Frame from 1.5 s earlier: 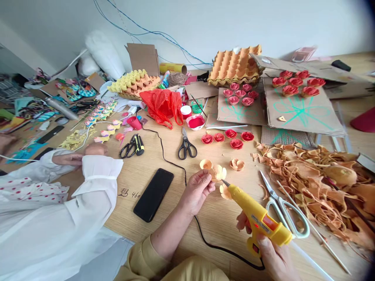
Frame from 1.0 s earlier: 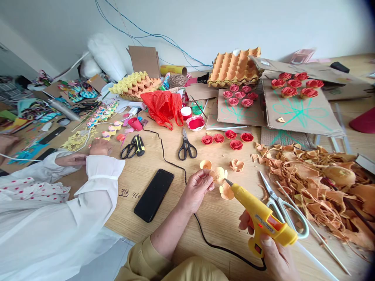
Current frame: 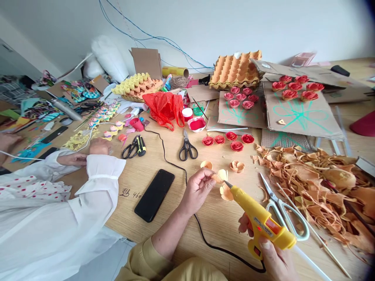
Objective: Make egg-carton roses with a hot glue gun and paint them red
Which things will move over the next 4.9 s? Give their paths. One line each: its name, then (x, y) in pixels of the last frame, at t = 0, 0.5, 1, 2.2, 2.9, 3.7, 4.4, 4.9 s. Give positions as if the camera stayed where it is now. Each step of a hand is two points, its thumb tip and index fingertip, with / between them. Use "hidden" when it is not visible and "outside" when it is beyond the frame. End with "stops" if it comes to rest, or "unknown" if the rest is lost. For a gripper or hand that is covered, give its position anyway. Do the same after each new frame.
yellow hot glue gun: (262, 220) (262, 220) (261, 219) (302, 211) (295, 202) (284, 196) (270, 198) (262, 189)
orange egg-carton petal cup: (220, 176) (220, 176) (220, 176) (187, 157) (201, 163) (208, 167) (211, 170) (225, 180)
left hand: (220, 180)/(217, 182) (219, 180)/(216, 182) (218, 179)/(216, 182) (182, 158)/(183, 162) (196, 164)/(195, 166) (202, 169)/(201, 168) (208, 173)/(206, 171) (223, 184)/(220, 187)

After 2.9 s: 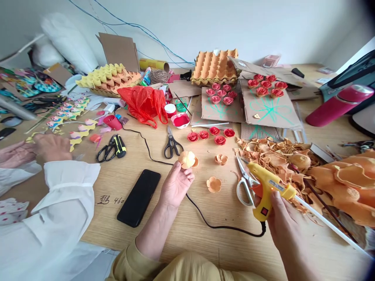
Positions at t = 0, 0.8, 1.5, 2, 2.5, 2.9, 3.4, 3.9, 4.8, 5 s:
yellow hot glue gun: (270, 186) (260, 182) (250, 185) (244, 179) stops
orange egg-carton petal cup: (187, 159) (194, 162) (197, 165) (211, 173) (219, 184) (242, 178) (234, 182) (221, 186) (230, 187) (227, 188)
left hand: (182, 161)/(181, 163) (188, 165)/(187, 165) (194, 168)/(192, 167) (209, 178)/(206, 181) (220, 193)/(221, 195) (206, 178)/(201, 162) (191, 169)/(195, 177) (219, 188)/(218, 189) (218, 192)/(218, 172) (223, 197)/(223, 180)
right hand: (272, 191)/(256, 191) (262, 189)/(250, 190) (258, 197)/(250, 204) (259, 199)/(258, 196) (224, 184)/(231, 195) (246, 179)/(249, 189) (240, 182)/(244, 192) (226, 188)/(232, 198) (236, 186)/(240, 196) (234, 187)/(239, 198)

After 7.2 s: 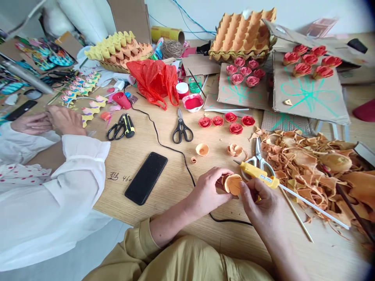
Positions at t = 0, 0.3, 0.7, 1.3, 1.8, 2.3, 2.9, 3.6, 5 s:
orange egg-carton petal cup: (234, 185) (233, 185) (233, 185) (226, 182) (225, 184) (226, 183) (227, 185) (225, 184) (219, 184)
left hand: (235, 197)/(234, 177) (236, 195)/(234, 177) (238, 197)/(235, 177) (226, 187)/(230, 176) (225, 186)/(230, 183) (232, 187)/(234, 181) (237, 198)/(236, 180) (229, 184)/(234, 179) (216, 184)/(226, 187)
right hand: (241, 185)/(245, 198) (241, 185)/(246, 199) (241, 185)/(246, 199) (238, 185)/(244, 196) (235, 187)/(235, 184) (236, 187)/(234, 182) (237, 186)/(234, 182) (241, 185)/(238, 181) (256, 194)/(258, 208)

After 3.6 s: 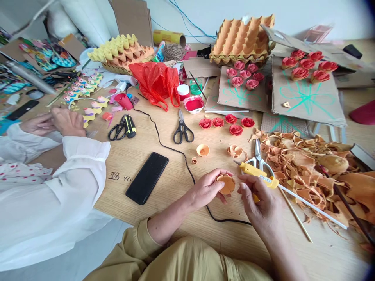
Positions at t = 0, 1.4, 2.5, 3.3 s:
left hand: (229, 184)/(234, 179) (216, 184)/(227, 187) (222, 185)/(230, 187) (220, 176)/(221, 176)
right hand: (241, 184)/(239, 181) (256, 194)/(258, 207) (231, 188)/(230, 186) (295, 219)/(278, 231)

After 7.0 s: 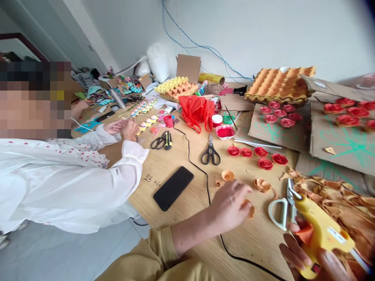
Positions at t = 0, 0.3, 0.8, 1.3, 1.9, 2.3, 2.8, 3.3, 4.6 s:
yellow hot glue gun: hidden (326, 234) (317, 234) (293, 235) (291, 235) (291, 236) (290, 238) stops
small rolled egg-carton bud: (218, 183) (218, 183) (229, 185) (242, 190) stops
left hand: (248, 202)/(250, 195) (214, 178)/(216, 174) (231, 187)/(230, 182) (241, 188)/(241, 185) (243, 191)/(240, 185) (243, 190)/(239, 186) (243, 190)/(239, 185) (242, 189)/(238, 185) (242, 190)/(241, 187)

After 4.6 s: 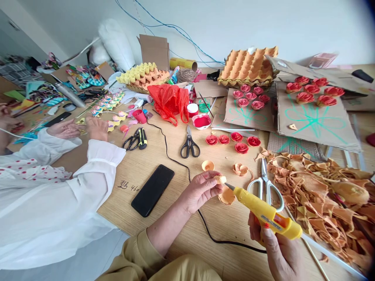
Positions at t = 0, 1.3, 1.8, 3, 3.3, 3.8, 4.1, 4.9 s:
yellow hot glue gun: (267, 215) (269, 215) (266, 216) (262, 211) (268, 203) (266, 196) (262, 194) (257, 191)
small rolled egg-carton bud: (221, 180) (220, 181) (218, 180) (213, 176) (203, 166) (149, 152) (197, 169) (233, 202)
left hand: (219, 181)/(220, 176) (220, 183)/(222, 174) (221, 184)/(222, 174) (212, 176)/(214, 170) (201, 168)/(202, 162) (150, 155)/(151, 147) (193, 172)/(196, 166) (234, 208)/(233, 199)
right hand: (261, 228)/(252, 227) (261, 227)/(253, 229) (258, 229)/(252, 230) (257, 226)/(250, 220) (267, 212)/(257, 208) (266, 203)/(271, 203) (262, 203)/(268, 204) (235, 206)/(235, 202)

